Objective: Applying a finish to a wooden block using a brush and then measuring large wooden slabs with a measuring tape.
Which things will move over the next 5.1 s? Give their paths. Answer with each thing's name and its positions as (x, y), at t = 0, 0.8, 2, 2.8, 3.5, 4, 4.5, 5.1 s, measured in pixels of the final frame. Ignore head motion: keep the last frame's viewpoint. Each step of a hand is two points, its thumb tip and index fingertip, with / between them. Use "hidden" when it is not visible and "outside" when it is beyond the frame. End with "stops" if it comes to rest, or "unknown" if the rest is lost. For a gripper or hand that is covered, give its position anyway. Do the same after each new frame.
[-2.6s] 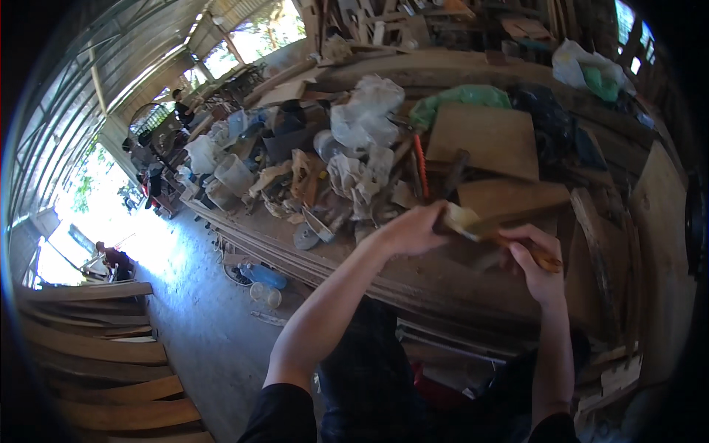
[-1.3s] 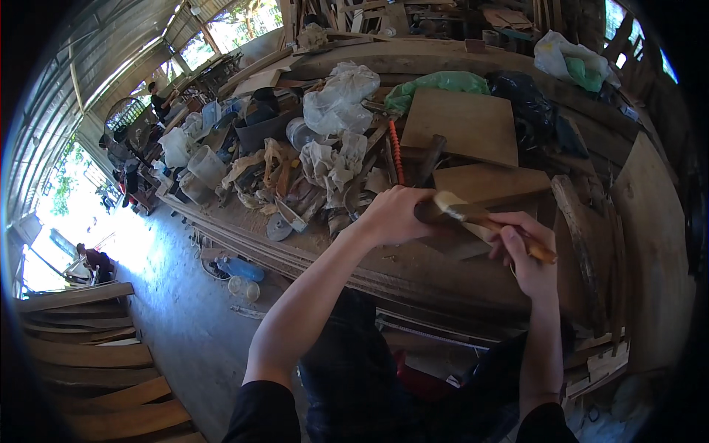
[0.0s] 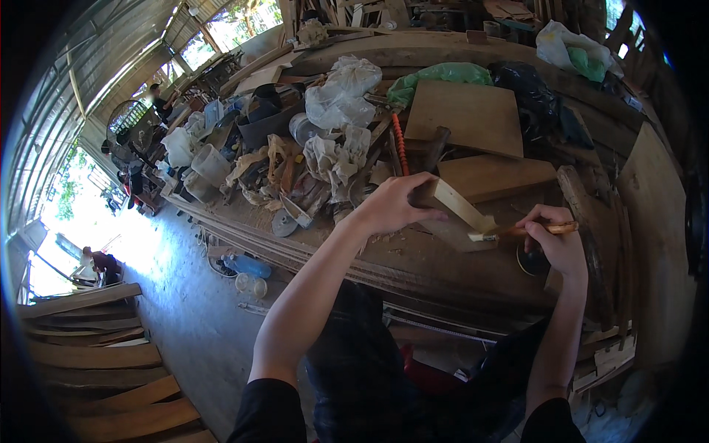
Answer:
paintbrush with orange handle: (516, 231) (512, 217) (508, 231) (526, 219) (517, 232) (528, 202) (520, 217) (502, 215)
small wooden block: (456, 215) (459, 225) (463, 228) (462, 226) (452, 199) (458, 199) (455, 218) (446, 206)
left hand: (443, 219)/(437, 184) (457, 228)/(453, 191) (478, 259)/(461, 184) (452, 251)/(454, 183) (447, 245)/(448, 181) (458, 237)/(440, 172) (460, 243)/(446, 180) (443, 221)/(420, 169)
right hand: (527, 223)/(522, 229) (527, 220)/(520, 211) (506, 246)/(510, 225) (515, 240)/(518, 219) (510, 246)/(505, 227) (524, 213)/(522, 194) (521, 219)/(517, 215) (502, 225)/(500, 214)

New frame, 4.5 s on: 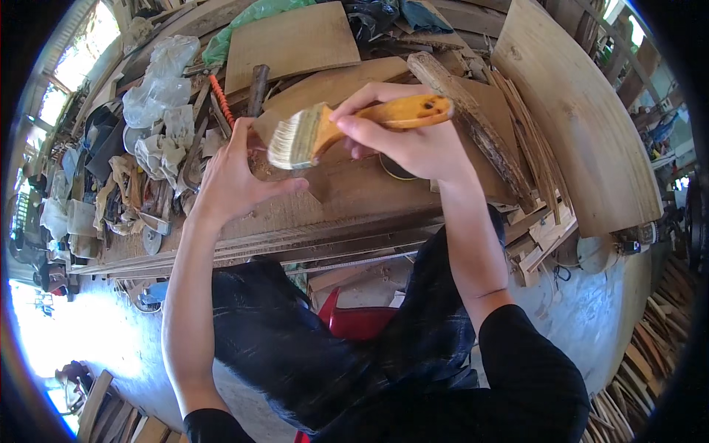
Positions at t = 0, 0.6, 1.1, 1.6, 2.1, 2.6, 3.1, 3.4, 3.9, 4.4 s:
paintbrush with orange handle: (346, 122) (331, 129) (362, 133) (341, 127) (323, 138) (312, 163) (287, 143) (329, 119) (325, 123) (346, 130)
small wooden block: (286, 155) (276, 146) (285, 154) (272, 148) (274, 152) (284, 148) (261, 151) (272, 140) (256, 144) (277, 147)
left hand: (302, 179)/(262, 118) (278, 163)/(236, 119) (288, 171)/(248, 118) (278, 170)/(248, 138) (282, 174)/(260, 145) (267, 172)/(257, 141) (269, 162)/(247, 143) (273, 165)/(245, 148) (269, 161)/(246, 143) (278, 168)/(252, 138)
right hand: (347, 124)/(343, 121) (335, 140)/(327, 129) (362, 132)/(359, 127) (348, 128)/(339, 124) (328, 141)/(316, 131) (324, 175)/(295, 161) (307, 156)/(282, 134) (335, 129)/(322, 117) (337, 131)/(325, 120) (349, 131)/(340, 125)

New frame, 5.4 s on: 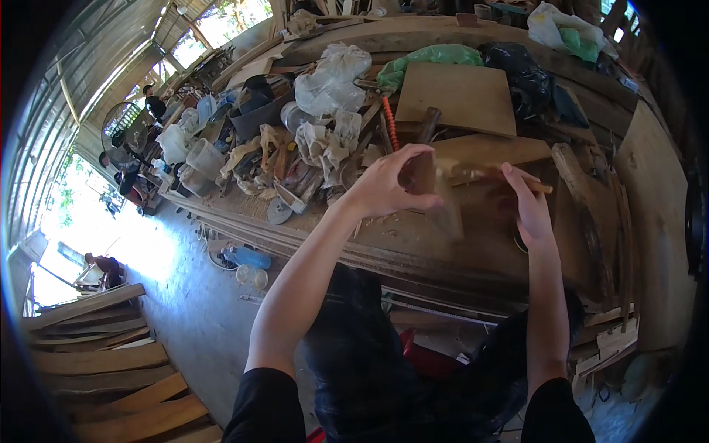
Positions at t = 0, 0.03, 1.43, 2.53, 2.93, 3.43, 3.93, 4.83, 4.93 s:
paintbrush with orange handle: (487, 173) (489, 171) (486, 203) (483, 204) (474, 190) (484, 193) (479, 193) (491, 173) (487, 166)
small wooden block: (441, 197) (442, 198) (436, 192) (431, 187) (430, 196) (427, 197) (427, 203) (414, 200) (419, 202)
left hand: (435, 201)/(425, 150) (437, 205)/(430, 152) (431, 209)/(433, 153) (427, 203)/(428, 147) (421, 191)/(414, 148) (414, 195)/(419, 146) (399, 203)/(405, 148) (401, 183)/(393, 151) (405, 188)/(399, 153)
right hand: (503, 166)/(486, 174) (506, 162)/(489, 170) (502, 176)/(495, 189) (497, 177)/(491, 194) (492, 179)/(485, 187) (494, 182)/(486, 192) (487, 186)/(480, 194) (497, 170)/(484, 180) (499, 166)/(486, 170)

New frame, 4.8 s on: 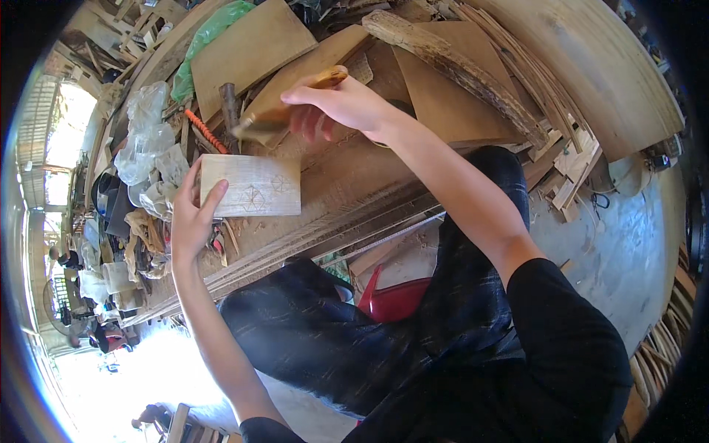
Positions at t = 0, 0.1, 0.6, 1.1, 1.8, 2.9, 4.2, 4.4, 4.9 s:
paintbrush with orange handle: (284, 107) (270, 106) (270, 120) (295, 102) (280, 125) (267, 188) (287, 151) (282, 196) (289, 170)
small wooden block: (251, 185) (254, 184) (259, 174) (256, 170) (264, 193) (239, 171) (248, 187) (237, 181) (244, 184)
left hand: (224, 185)/(205, 159) (228, 187)/(207, 159) (237, 192)/(214, 168) (226, 196)/(208, 163) (241, 192)/(221, 134) (246, 211)/(213, 147) (231, 211)/(205, 155) (230, 210)/(204, 156) (226, 206)/(202, 155)
right hand: (285, 101)/(285, 118) (281, 95)/(274, 110) (269, 131)/(269, 133) (291, 116)/(299, 122) (291, 109)/(275, 124) (273, 187)/(258, 176) (276, 184)/(277, 168) (276, 195)/(278, 185) (285, 177)/(294, 171)

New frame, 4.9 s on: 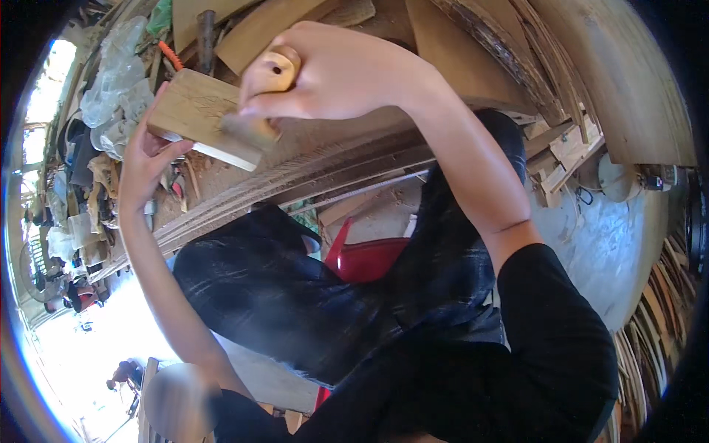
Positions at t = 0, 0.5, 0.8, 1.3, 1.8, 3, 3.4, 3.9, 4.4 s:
paintbrush with orange handle: (261, 97) (250, 81) (223, 90) (231, 40) (220, 90) (212, 86) (289, 52) (218, 68) (284, 30)
small wooden block: (211, 117) (213, 130) (199, 141) (209, 119) (196, 119) (209, 122) (204, 119) (217, 118) (200, 113)
left hand: (188, 142)/(168, 85) (162, 116)/(163, 102) (151, 116)/(155, 110) (168, 123)/(158, 108) (167, 129)/(154, 103) (185, 133)/(176, 103) (180, 134)/(172, 105) (217, 138)/(182, 93) (179, 116)/(139, 83)
right hand: (255, 105)/(268, 101) (243, 109)/(266, 96) (236, 114)/(251, 99) (215, 63)/(212, 47) (238, 113)/(219, 97) (218, 94)/(202, 98) (274, 59)/(284, 59) (223, 48)/(206, 67) (274, 28)/(275, 39)

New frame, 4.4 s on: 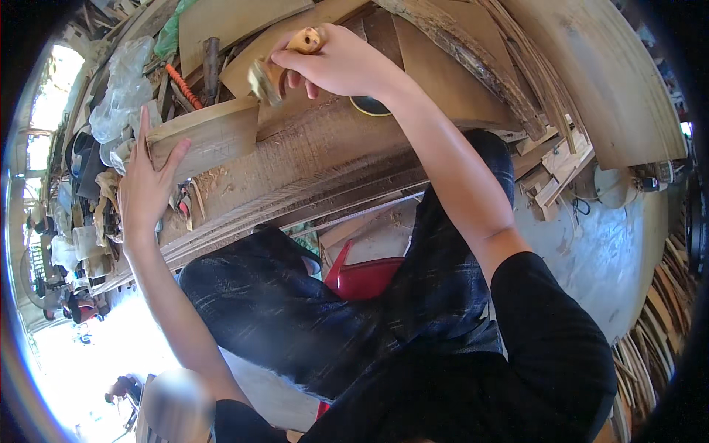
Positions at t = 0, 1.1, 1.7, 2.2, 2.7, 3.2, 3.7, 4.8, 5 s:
paintbrush with orange handle: (282, 62) (241, 63) (241, 84) (249, 107) (253, 90) (236, 104) (212, 126) (245, 120) (232, 101)
small wooden block: (206, 137) (205, 140) (213, 144) (204, 150) (210, 146) (202, 150) (199, 156) (196, 155) (195, 152)
left hand: (186, 140)/(148, 106) (190, 152)/(174, 99) (211, 157)/(177, 87) (206, 163)/(175, 95) (195, 159)/(176, 101) (175, 147)/(165, 106) (163, 132)/(169, 136) (161, 134)/(168, 141) (173, 139)/(169, 131)
right hand: (273, 60)/(274, 70) (249, 63)/(234, 67) (244, 77)/(230, 84) (258, 78)/(244, 91) (253, 89)/(247, 96) (240, 122)/(231, 121) (229, 146)/(219, 134) (247, 131)/(249, 121) (234, 119)/(225, 111)

